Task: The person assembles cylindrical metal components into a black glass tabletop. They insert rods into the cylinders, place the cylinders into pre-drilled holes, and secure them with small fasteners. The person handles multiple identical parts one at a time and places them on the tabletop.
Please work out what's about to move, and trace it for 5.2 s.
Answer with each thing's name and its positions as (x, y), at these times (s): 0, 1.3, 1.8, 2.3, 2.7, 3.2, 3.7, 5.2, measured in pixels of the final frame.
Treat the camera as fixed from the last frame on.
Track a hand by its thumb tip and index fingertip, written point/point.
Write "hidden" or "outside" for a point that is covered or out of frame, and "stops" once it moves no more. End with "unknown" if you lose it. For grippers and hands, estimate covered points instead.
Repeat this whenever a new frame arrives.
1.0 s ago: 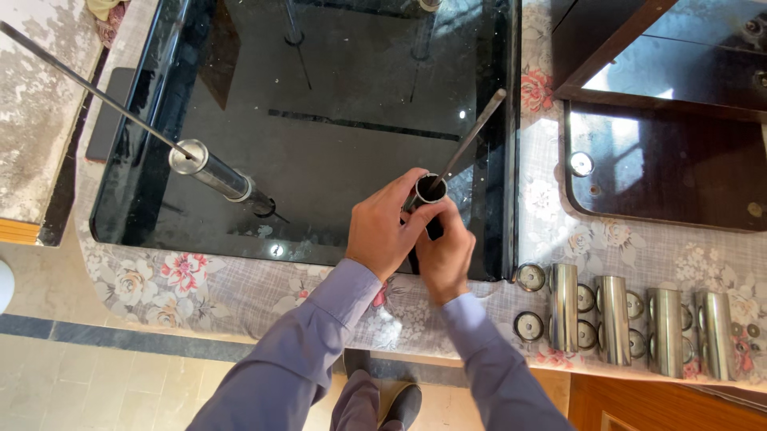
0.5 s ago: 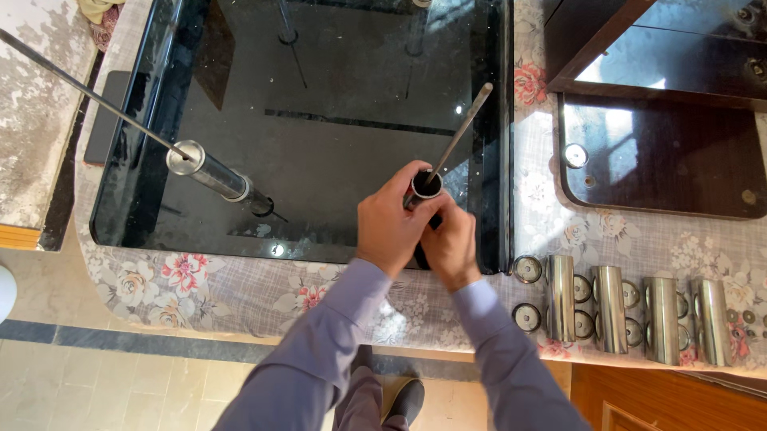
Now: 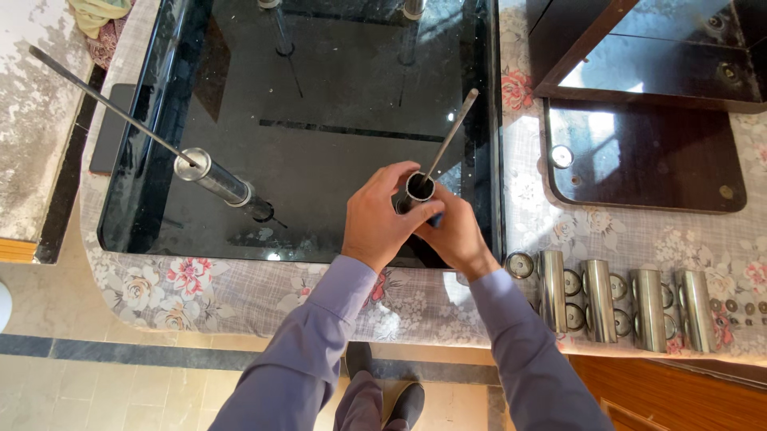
left hand: (437, 206)/(414, 171) (409, 219)/(388, 168) (409, 226)/(394, 199) (410, 227)/(395, 201) (409, 225)/(396, 200) (406, 240)/(398, 209) (427, 258)/(405, 209) (567, 165)/(548, 140)
right hand: (407, 219)/(412, 185) (421, 225)/(438, 167) (411, 210)/(409, 171) (400, 214)/(423, 160) (406, 211)/(412, 176) (394, 219)/(434, 172) (499, 255)/(537, 192) (567, 140)/(568, 132)

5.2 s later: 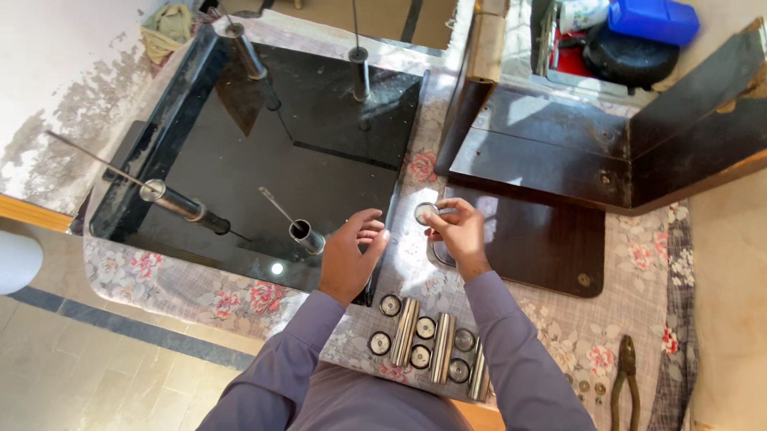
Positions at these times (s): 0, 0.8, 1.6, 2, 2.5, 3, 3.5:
round metal end cap: (427, 214) (310, 180) (248, 193) (249, 196) (269, 203) (291, 219) (293, 221)
left hand: (385, 234)/(379, 213) (235, 193)/(225, 171) (269, 211)/(267, 188) (264, 210)/(265, 193) (268, 220)/(271, 196) (310, 247)/(299, 207) (318, 238)/(316, 217)
right hand: (426, 212)/(435, 206) (311, 191)/(326, 191) (230, 223)/(249, 175) (233, 227)/(251, 179) (258, 229)/(268, 184) (286, 239)/(289, 201) (293, 240)/(290, 207)

